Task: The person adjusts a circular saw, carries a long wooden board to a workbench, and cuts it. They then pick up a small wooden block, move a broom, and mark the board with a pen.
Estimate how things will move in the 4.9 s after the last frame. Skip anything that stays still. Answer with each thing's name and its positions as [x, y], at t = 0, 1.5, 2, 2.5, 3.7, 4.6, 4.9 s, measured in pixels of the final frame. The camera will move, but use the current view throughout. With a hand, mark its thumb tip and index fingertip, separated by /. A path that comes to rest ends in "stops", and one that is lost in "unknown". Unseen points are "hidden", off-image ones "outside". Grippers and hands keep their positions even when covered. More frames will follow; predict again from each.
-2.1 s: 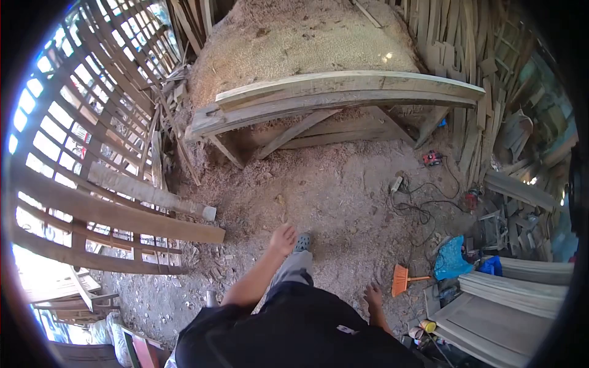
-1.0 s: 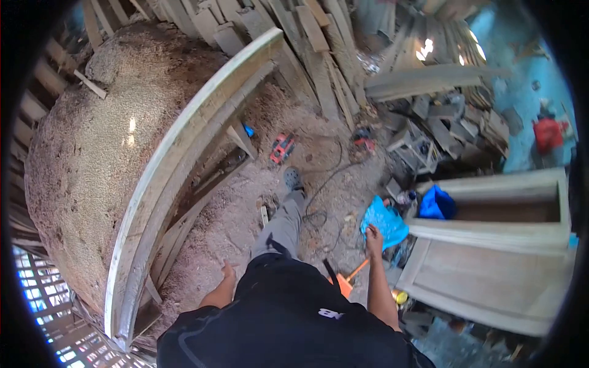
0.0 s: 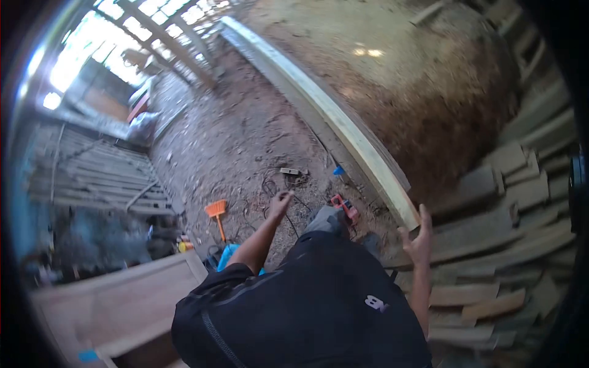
long pale wooden board: [333, 115] [332, 102] [313, 85] [340, 59] [329, 102] [331, 112] [334, 122]
left hand: [292, 191]/[292, 191] [366, 195]/[410, 174] [298, 163]/[407, 131] [303, 144]/[429, 110] [411, 176]/[374, 173] [388, 177]/[354, 177] [387, 170]/[353, 168]
right hand: [403, 227]/[427, 207] [411, 250]/[427, 191] [446, 219]/[469, 159] [466, 221]/[493, 158] [426, 207]/[421, 200] [425, 203]/[421, 203] [427, 221]/[422, 221]

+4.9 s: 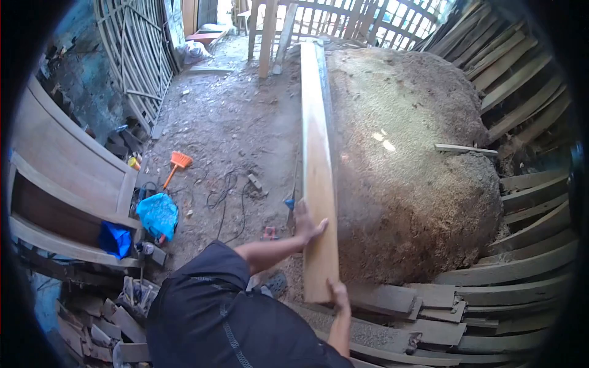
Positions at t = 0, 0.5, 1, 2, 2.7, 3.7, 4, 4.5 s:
long pale wooden board: [318, 166] [309, 151] [306, 142] [313, 142] [305, 144] [309, 141] [310, 145] [311, 146]
left hand: [327, 221]/[303, 200] [316, 219]/[292, 196] [315, 207]/[292, 184] [319, 197]/[296, 177] [314, 210]/[291, 188] [319, 196]/[295, 172] stops
right hand: [330, 279]/[326, 279] [319, 277]/[314, 277] [318, 264]/[314, 264] [320, 255]/[320, 259] [318, 268]/[313, 270] [321, 253]/[316, 257] [322, 251]/[317, 255] [324, 249]/[320, 254]

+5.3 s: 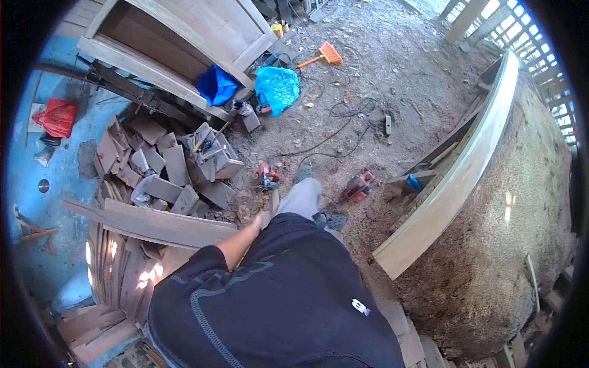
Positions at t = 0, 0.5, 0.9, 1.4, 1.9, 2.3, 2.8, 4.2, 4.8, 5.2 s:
orange short-handled broom: [327, 55] [327, 55] [327, 55] [327, 55] [327, 55] [327, 55] [330, 45] [320, 9] stops
left hand: [256, 206]/[261, 214] [261, 164]/[275, 171] [242, 147]/[243, 146] [259, 194]/[267, 196] [286, 93]/[286, 102] [305, 90]/[294, 91] [312, 81]/[301, 83] [314, 93]/[310, 99] [268, 154]/[276, 151] [275, 118]/[278, 127]
right hand: [358, 270]/[349, 267] [346, 200]/[346, 200] [348, 119]/[362, 117] [333, 92]/[339, 88] [331, 70]/[338, 70] [311, 61]/[310, 58] [321, 44]/[317, 41] [321, 71]/[319, 72] [242, 118]/[237, 118] [264, 107]/[260, 108]

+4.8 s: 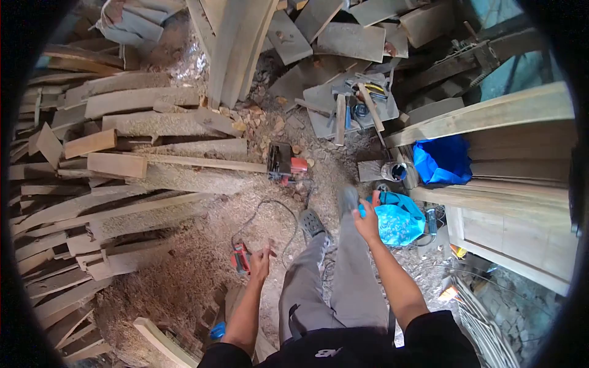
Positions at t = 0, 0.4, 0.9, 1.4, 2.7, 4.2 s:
left hand: [272, 248]/[275, 255] [328, 260]/[317, 252] [328, 230]/[327, 233] [322, 239]/[324, 247] [321, 246]/[318, 248] [335, 258]/[327, 234]
right hand: [358, 213]/[364, 201] [358, 242]/[362, 231] [353, 204]/[357, 188] [368, 195]/[380, 161] [371, 233]/[373, 213] [347, 242]/[350, 239]

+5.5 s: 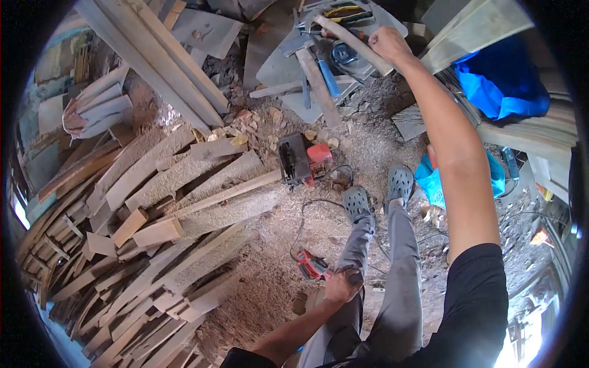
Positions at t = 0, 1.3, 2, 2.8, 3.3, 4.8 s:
blue pen: hidden [401, 87] [352, 298] [352, 289] [359, 287] outside
try square with red handle: hidden hidden [461, 257] [410, 194] [452, 250] outside
left hand: [361, 281]/[357, 271] [358, 282]/[355, 272] [363, 306]/[366, 299] [360, 294]/[361, 291] [366, 292]/[367, 289] outside
right hand: [373, 43]/[371, 42] [408, 105]/[414, 100] [383, 326]/[390, 315] [416, 200]/[423, 203] [459, 265]/[456, 263] outside

